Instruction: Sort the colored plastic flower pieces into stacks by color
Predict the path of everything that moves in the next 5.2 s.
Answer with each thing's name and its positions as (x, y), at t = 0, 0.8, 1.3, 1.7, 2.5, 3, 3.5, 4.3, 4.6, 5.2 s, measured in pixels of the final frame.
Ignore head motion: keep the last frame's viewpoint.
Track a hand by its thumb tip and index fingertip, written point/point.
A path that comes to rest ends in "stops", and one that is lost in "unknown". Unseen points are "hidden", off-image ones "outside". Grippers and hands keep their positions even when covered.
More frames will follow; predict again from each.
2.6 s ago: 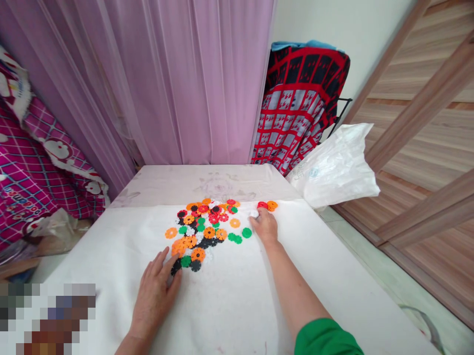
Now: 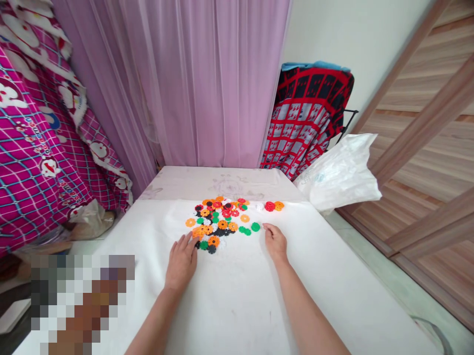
pile of mixed flower pieces: (217, 220) (217, 220) (217, 220) (213, 225) (211, 226) (210, 231) (213, 236) (217, 241) (216, 234) (213, 238)
left hand: (193, 248)/(197, 238) (204, 261)/(200, 244) (203, 242)/(194, 227) (205, 233)/(203, 217) (214, 221)/(217, 212) (212, 218)/(210, 207) (208, 229)/(204, 216) (221, 278)/(219, 253) (215, 253)/(211, 236) (187, 237)/(190, 226)
right hand: (268, 230)/(261, 226) (253, 255)/(244, 251) (234, 248)/(234, 235) (228, 218)/(225, 213) (216, 215)/(216, 210) (213, 210)/(213, 207) (218, 208)/(219, 203) (236, 267)/(232, 257) (233, 252)/(228, 246) (228, 203)/(227, 198)

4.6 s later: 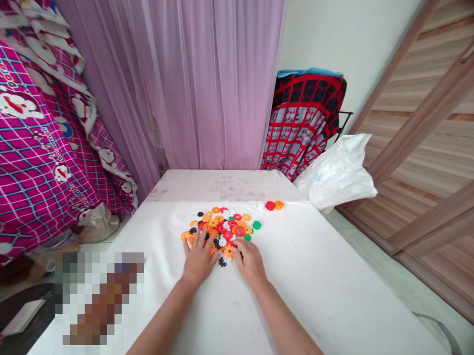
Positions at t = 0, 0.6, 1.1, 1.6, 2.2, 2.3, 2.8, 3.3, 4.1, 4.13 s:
orange flower piece: hidden hidden hidden hidden (232, 244) (232, 244) (231, 243) (256, 252) stops
left hand: (219, 250)/(215, 234) (192, 236)/(195, 226) (191, 236)/(193, 225) (192, 235)/(194, 225) (192, 234)/(193, 229) (192, 234)/(194, 229) (194, 238)/(194, 232) stops
right hand: (237, 249)/(231, 244) (231, 204)/(229, 199) (226, 209)/(226, 203) (234, 255)/(231, 247) (229, 248)/(230, 241) (229, 247)/(229, 240) (227, 245)/(229, 239) (259, 258)/(257, 252) (241, 263)/(237, 258) (241, 263)/(237, 258)

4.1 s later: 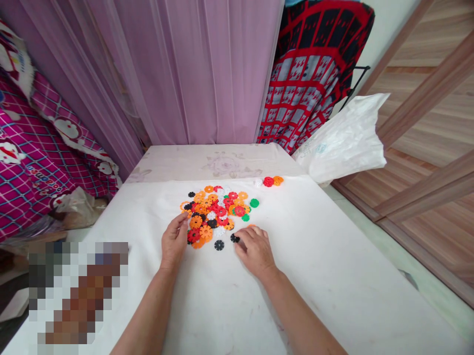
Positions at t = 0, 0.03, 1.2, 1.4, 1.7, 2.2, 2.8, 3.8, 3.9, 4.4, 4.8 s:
black flower piece: (235, 238) (235, 238) (262, 215) (261, 216) (262, 216) (266, 203) stops
red flower piece: (239, 211) (239, 211) (239, 211) (239, 211) (239, 211) (239, 211) (239, 211) (264, 220) stops
right hand: (238, 243)/(233, 238) (237, 243)/(233, 239) (263, 218)/(262, 216) (264, 218)/(261, 219) (263, 219)/(262, 213) (267, 206)/(266, 204) (260, 209)/(257, 209) (264, 222)/(262, 220) (265, 221)/(262, 221) (252, 232)/(249, 232) (248, 232)/(246, 234)

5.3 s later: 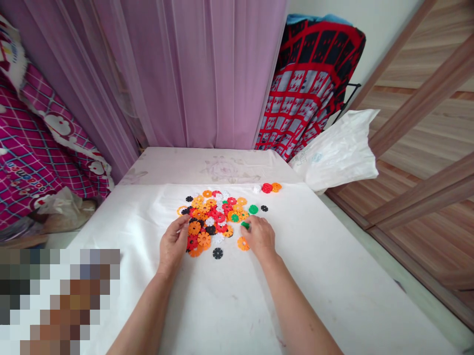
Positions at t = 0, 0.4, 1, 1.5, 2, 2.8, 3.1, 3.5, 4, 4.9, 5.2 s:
green flower piece: (245, 225) (254, 205) (253, 209) (253, 208) hidden hidden hidden hidden hidden hidden hidden
green flower piece: (235, 218) (235, 218) (235, 218) (235, 218) (235, 217) (254, 207) stops
orange flower piece: hidden hidden hidden hidden hidden hidden hidden (242, 216) (244, 216) (243, 233) (244, 236)
right hand: (246, 225)/(246, 224) (254, 206)/(255, 204) (256, 212)/(251, 208) (254, 212)/(251, 208) (235, 221)/(235, 215) (256, 210)/(255, 207) (255, 209)/(255, 207) (241, 218)/(239, 215) (242, 222)/(241, 213) (242, 237)/(240, 228) (244, 218)/(242, 212)

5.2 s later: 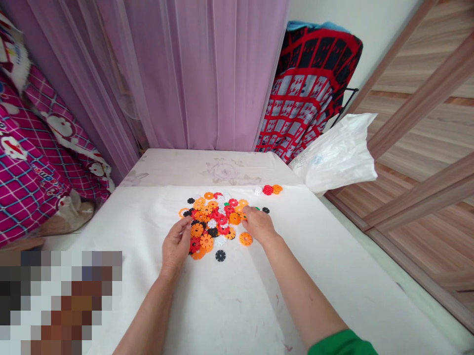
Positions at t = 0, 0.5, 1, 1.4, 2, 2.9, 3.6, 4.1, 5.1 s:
orange flower piece: (244, 217) (246, 216) (246, 218) (245, 236) stops
green flower piece: hidden hidden hidden (249, 222) (249, 222) (249, 222) (253, 220) (256, 210) (256, 210)
orange flower piece: (235, 218) (235, 218) (235, 218) (235, 218) (235, 218) (235, 218) (235, 218) (235, 218) (251, 224)
right hand: (246, 220)/(244, 214) (249, 221)/(246, 215) (248, 218)/(245, 217) (249, 232)/(245, 233) (245, 245)/(241, 234) (255, 210)/(258, 205) (254, 222)/(254, 219) (258, 210)/(259, 204) (248, 231)/(246, 222)

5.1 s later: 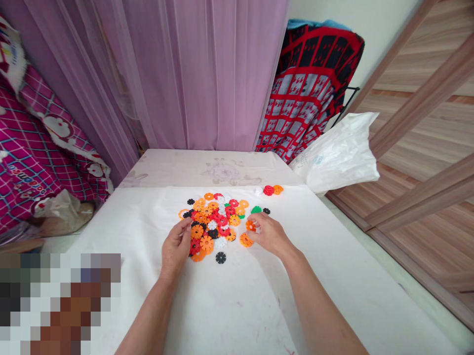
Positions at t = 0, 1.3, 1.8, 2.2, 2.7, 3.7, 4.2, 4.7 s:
orange flower piece: (251, 225) (246, 239) hidden hidden hidden hidden hidden hidden
orange flower piece: hidden (234, 218) (247, 235) (245, 239) stops
red flower piece: hidden hidden hidden hidden hidden (223, 218) (266, 230) (266, 231)
left hand: (189, 227)/(191, 220) (189, 227)/(191, 220) (188, 227)/(190, 220) (189, 227)/(191, 220) (189, 227)/(191, 220) (179, 225)/(195, 231) (187, 227)/(190, 223) (187, 230)/(188, 226)
right hand: (249, 232)/(247, 223) (235, 223)/(233, 214) (250, 241)/(242, 231) (248, 247)/(237, 235) (246, 246)/(238, 241) (220, 221)/(221, 211) (270, 237)/(266, 224) (267, 236)/(262, 226)

